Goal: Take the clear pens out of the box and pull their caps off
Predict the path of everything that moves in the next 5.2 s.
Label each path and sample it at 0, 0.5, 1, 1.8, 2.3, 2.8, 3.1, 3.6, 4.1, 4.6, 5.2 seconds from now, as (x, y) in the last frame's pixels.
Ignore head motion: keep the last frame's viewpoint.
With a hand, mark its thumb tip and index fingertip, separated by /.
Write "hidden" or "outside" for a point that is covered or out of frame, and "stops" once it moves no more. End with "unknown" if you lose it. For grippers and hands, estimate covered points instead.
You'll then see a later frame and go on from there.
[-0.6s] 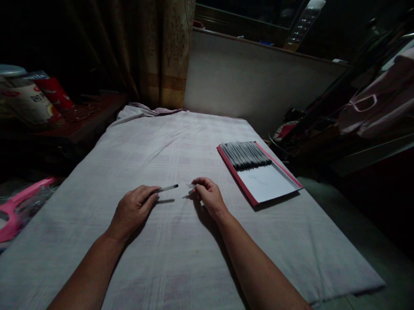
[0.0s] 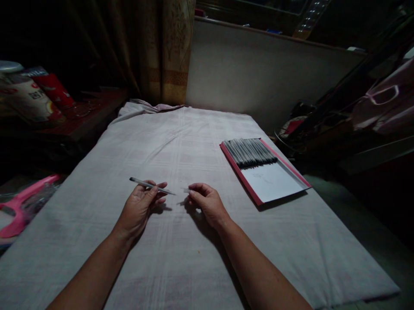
clear pen with black end: (152, 186) (157, 189) (162, 191) (212, 171) (257, 139) (261, 145) (263, 149) (266, 155) (270, 156) (261, 155) hidden
clear pen cap: (186, 190) (183, 193) (183, 195) (233, 163) hidden hidden hidden hidden hidden hidden hidden
shallow red box with white inside: (265, 171) (265, 171) (265, 171) (265, 171) (265, 171) (265, 171) (257, 171) (250, 183) (248, 187) stops
bunch of clear pens: (250, 152) (250, 152) (250, 152) (250, 152) (250, 152) (250, 152) (250, 151) (240, 159) (237, 161) stops
left hand: (162, 186)/(153, 186) (166, 187)/(156, 188) (171, 191)/(163, 191) (166, 184)/(163, 179) (158, 189)/(161, 181) (158, 190)/(161, 182) (160, 190)/(162, 181) (159, 189)/(162, 180) (160, 190)/(164, 181) (161, 189)/(163, 181) (213, 181)/(208, 174)
right hand: (186, 192)/(190, 189) (179, 196)/(185, 191) (178, 197)/(180, 200) (223, 162)/(224, 167) (252, 139)/(252, 141) (263, 139)/(261, 139) (277, 158)/(275, 157) (270, 163)/(267, 160) (270, 156)/(267, 165) (260, 154)/(258, 155) (269, 162)/(264, 159)

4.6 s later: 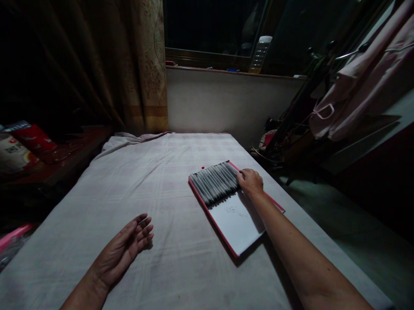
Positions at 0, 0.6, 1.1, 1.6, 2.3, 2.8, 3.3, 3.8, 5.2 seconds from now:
shallow red box with white inside: (233, 207) (234, 207) (236, 199) (238, 199) (238, 199) (238, 199) (238, 199) (239, 200) (237, 186)
bunch of clear pens: (217, 183) (219, 183) (226, 176) (223, 178) (221, 178) (221, 177) (225, 177) (228, 178) (213, 169)
left hand: (140, 226)/(144, 216) (191, 210)/(189, 202) (216, 190)/(214, 182) (180, 211)/(181, 203) (176, 210)/(178, 202) (175, 211)/(177, 202) (174, 210)/(177, 203) (173, 210)/(177, 203) (186, 183)/(179, 174)
right hand: (239, 173)/(239, 174) (249, 179)/(246, 176) (255, 180)/(252, 176) (238, 175)/(243, 171) (225, 176)/(234, 166) (227, 178)/(233, 166) (241, 172)/(243, 172) (252, 176)/(256, 175) (250, 155)/(240, 153)

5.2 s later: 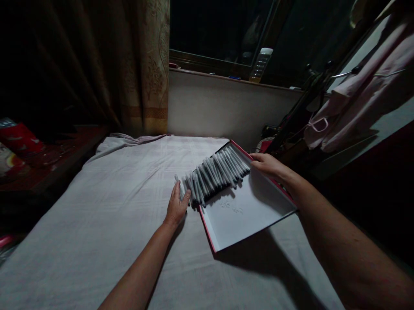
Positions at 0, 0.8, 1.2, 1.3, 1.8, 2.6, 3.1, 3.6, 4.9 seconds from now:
shallow red box with white inside: (241, 196) (230, 188) (230, 177) (233, 175) (242, 166) (245, 169) (246, 170) (245, 177) (239, 181)
bunch of clear pens: (215, 177) (193, 187) (194, 190) (194, 190) (197, 192) (197, 192) (197, 192) (197, 192) (193, 184)
left hand: (188, 190)/(180, 181) (189, 196)/(178, 182) (188, 198)/(179, 184) (188, 198)/(180, 184) (188, 198)/(181, 185) (187, 198)/(181, 186) (186, 198)/(181, 187) (186, 198)/(181, 187) (186, 208)/(183, 194)
right hand: (252, 165)/(241, 161) (226, 152)/(221, 149) (225, 142)/(221, 141) (228, 141)/(224, 140) (237, 135)/(233, 135) unknown

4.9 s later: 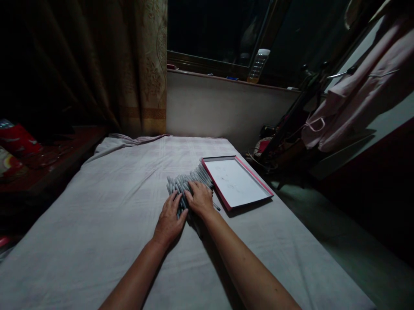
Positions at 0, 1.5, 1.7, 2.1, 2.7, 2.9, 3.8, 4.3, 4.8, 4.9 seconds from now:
bunch of clear pens: (191, 184) (190, 199) stops
clear pen barrel: hidden (181, 235) (181, 234) (177, 238) (175, 238) (174, 239) (170, 238) (165, 234) (154, 233) (152, 230)
small black pen end plug: hidden hidden hidden hidden hidden hidden (181, 234) (176, 229) (176, 224) (169, 231)
left hand: (184, 208)/(181, 194) (172, 244)/(178, 233) (171, 244)/(178, 232) (170, 246)/(176, 234) (170, 244)/(168, 243) (169, 243)/(168, 242) (168, 244)/(166, 240) (160, 240)/(159, 243) (153, 237)/(152, 241) (150, 235)/(150, 239)
right hand: (186, 191)/(187, 183) (188, 232)/(190, 250) (186, 233)/(187, 250) (186, 236)/(184, 250) (186, 235)/(183, 242) (186, 236)/(181, 239) (185, 236)/(180, 234) (179, 232)/(174, 231) (177, 227)/(173, 226) (174, 231)/(169, 231)

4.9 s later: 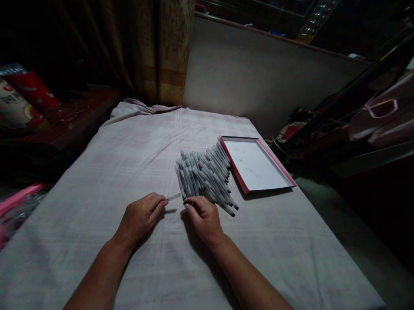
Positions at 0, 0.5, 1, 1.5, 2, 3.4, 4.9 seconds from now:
bunch of clear pens: (204, 176) (204, 176) (204, 176) (204, 176) (204, 176) (204, 176) (198, 166)
clear pen barrel: (168, 199) (173, 201) (163, 196) (176, 204) (187, 208) (203, 192) (188, 208)
thin black ink refill: hidden (184, 198) (193, 191) (168, 203) stops
left hand: (167, 203)/(166, 206) (169, 205)/(168, 207) (161, 199)/(158, 198) (174, 207)/(172, 204) (178, 212)/(173, 212) (154, 189)/(154, 191) (177, 196)/(179, 192)
right hand: (189, 203)/(184, 202) (189, 202)/(183, 199) (212, 191)/(210, 192) (187, 213)/(185, 213) (196, 200)/(197, 216) (212, 195)/(208, 200) (216, 178)/(211, 173)

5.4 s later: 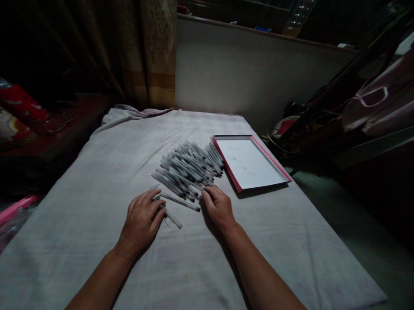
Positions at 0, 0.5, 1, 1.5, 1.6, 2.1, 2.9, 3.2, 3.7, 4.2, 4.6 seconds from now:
clear pen with black end: (197, 187) (176, 212) (176, 212) (177, 212) (177, 212) (177, 211) (177, 211) (173, 209) (176, 215) (176, 217) (186, 200)
left hand: (161, 208)/(163, 203) (159, 216)/(160, 210) (161, 219)/(160, 217) (162, 219)/(161, 217) (162, 219)/(161, 217) (162, 219)/(160, 217) (162, 219)/(160, 217) (156, 217)/(156, 216) (160, 219)/(161, 216) (162, 224)/(161, 222) (133, 206)/(130, 214)
right hand: (204, 192)/(200, 191) (192, 208)/(191, 222) (193, 210)/(187, 212) (193, 207)/(191, 213) (193, 209)/(191, 211) (193, 209)/(192, 207) (194, 210)/(193, 211) (194, 211)/(191, 210) (186, 219)/(187, 217) (190, 215)/(194, 226) (195, 207)/(195, 215)

